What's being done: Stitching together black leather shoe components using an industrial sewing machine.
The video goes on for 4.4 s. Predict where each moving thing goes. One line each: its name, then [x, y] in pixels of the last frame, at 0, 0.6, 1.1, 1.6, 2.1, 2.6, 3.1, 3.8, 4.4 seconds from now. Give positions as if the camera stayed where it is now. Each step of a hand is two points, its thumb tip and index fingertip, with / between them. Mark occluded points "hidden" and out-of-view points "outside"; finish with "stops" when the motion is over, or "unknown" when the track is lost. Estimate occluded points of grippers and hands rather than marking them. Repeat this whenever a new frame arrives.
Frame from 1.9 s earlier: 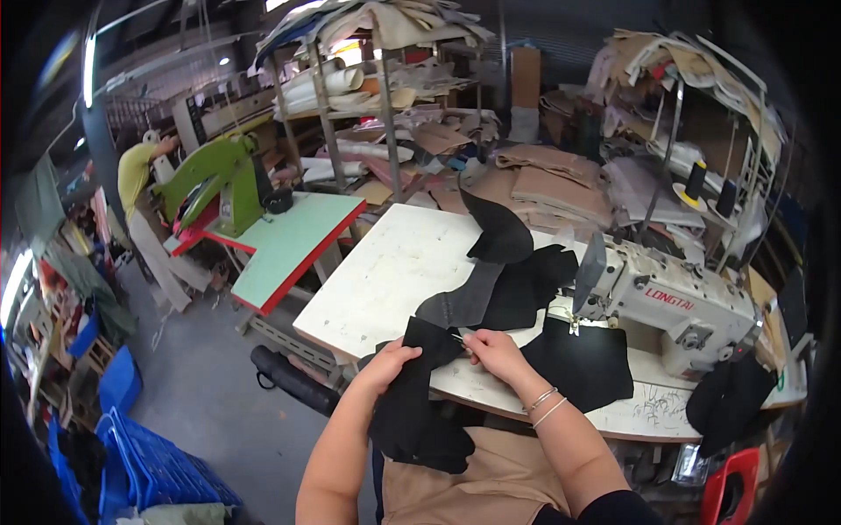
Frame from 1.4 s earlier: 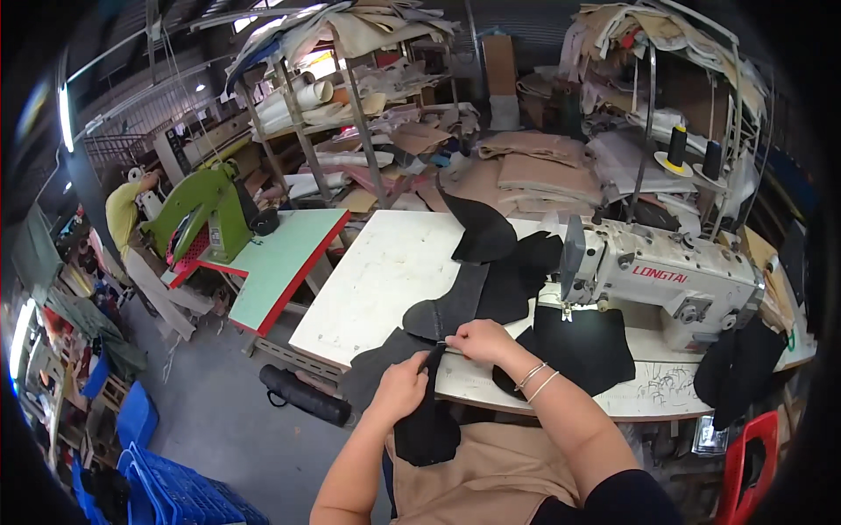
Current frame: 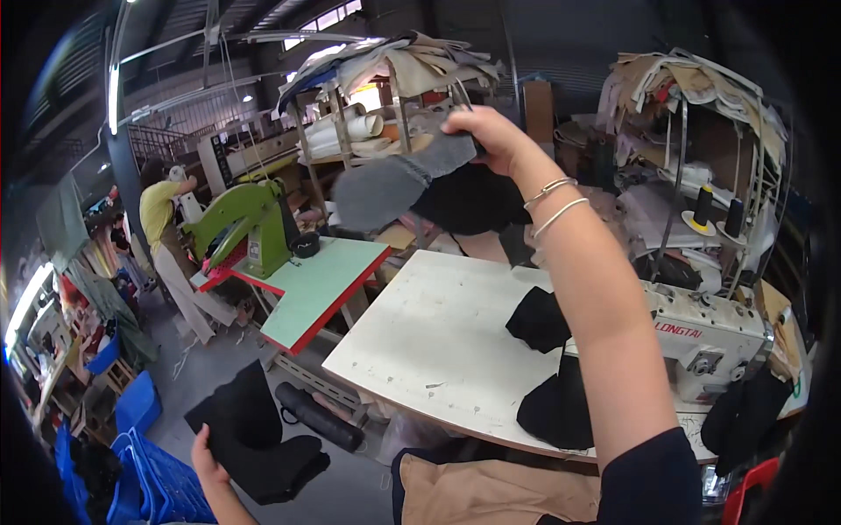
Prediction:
blue-handled thread snips: [460, 110] [375, 523] [390, 508] [404, 494] [406, 491] [410, 484] [413, 388] [371, 386] [215, 262]
stack of black leather shoe pieces: [256, 436] [367, 502] [389, 514] [387, 517] [389, 517] [395, 515] [366, 502] [409, 508] [422, 484]
chain of stitched black leather shoe pieces: [427, 184] [434, 386] [453, 400] [453, 400] [453, 400] [453, 400] [423, 375] [424, 352] [284, 284]
left hand: [202, 424]/[215, 417] [355, 461]/[358, 460] [377, 506]/[371, 492] [374, 506]/[366, 490] [377, 507]/[370, 492] [384, 507]/[376, 491] [330, 490]/[327, 483] [387, 498]/[386, 489] [414, 464]/[423, 451]
right hand: [445, 126]/[446, 127] [374, 522]/[377, 516] [414, 489]/[415, 481] [410, 490]/[415, 507] [407, 486]/[415, 502] [412, 485]/[410, 493] [409, 404]/[417, 398] [370, 376]/[356, 385] [222, 243]/[218, 237]

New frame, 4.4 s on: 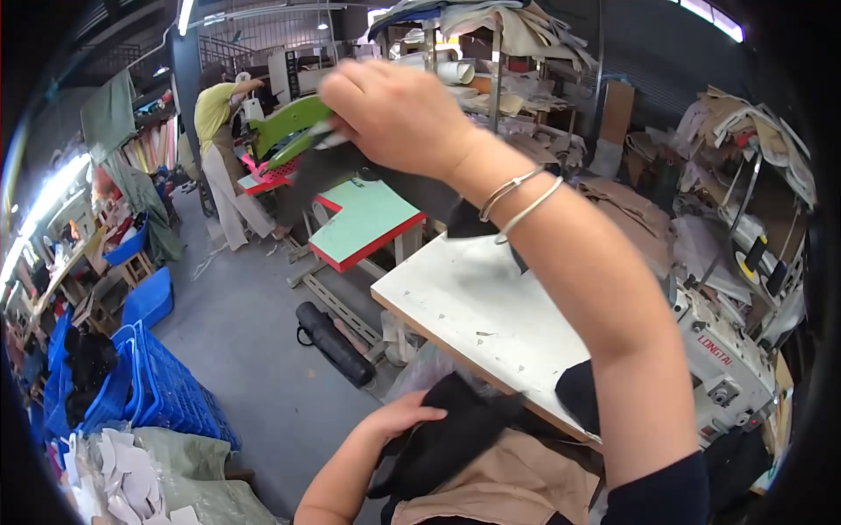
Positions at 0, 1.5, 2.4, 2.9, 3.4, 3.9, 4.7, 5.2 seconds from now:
blue-handled thread snips: [326, 131] hidden [464, 402] [466, 403] [483, 410] [514, 411] [659, 457] [651, 464]
stack of black leather shoe pieces: [444, 437] [439, 426] [439, 444] [442, 449] [461, 439] [468, 446] [483, 434] [475, 435]
chain of stitched black leather shoe pieces: [388, 181] [494, 323] stops
left hand: [444, 413]/[453, 402] [433, 407]/[429, 386] [443, 432]/[444, 416] [447, 440]/[453, 425] [459, 431]/[483, 373] [453, 435]/[460, 368] [453, 426]/[460, 368] [442, 424]/[446, 367]
right hand: [341, 113]/[341, 105] [506, 394]/[506, 378] [480, 400]/[482, 411] [482, 402]/[485, 412] [494, 409]/[495, 417] [526, 382]/[503, 393] [668, 449]/[680, 440] [678, 497]/[678, 493]

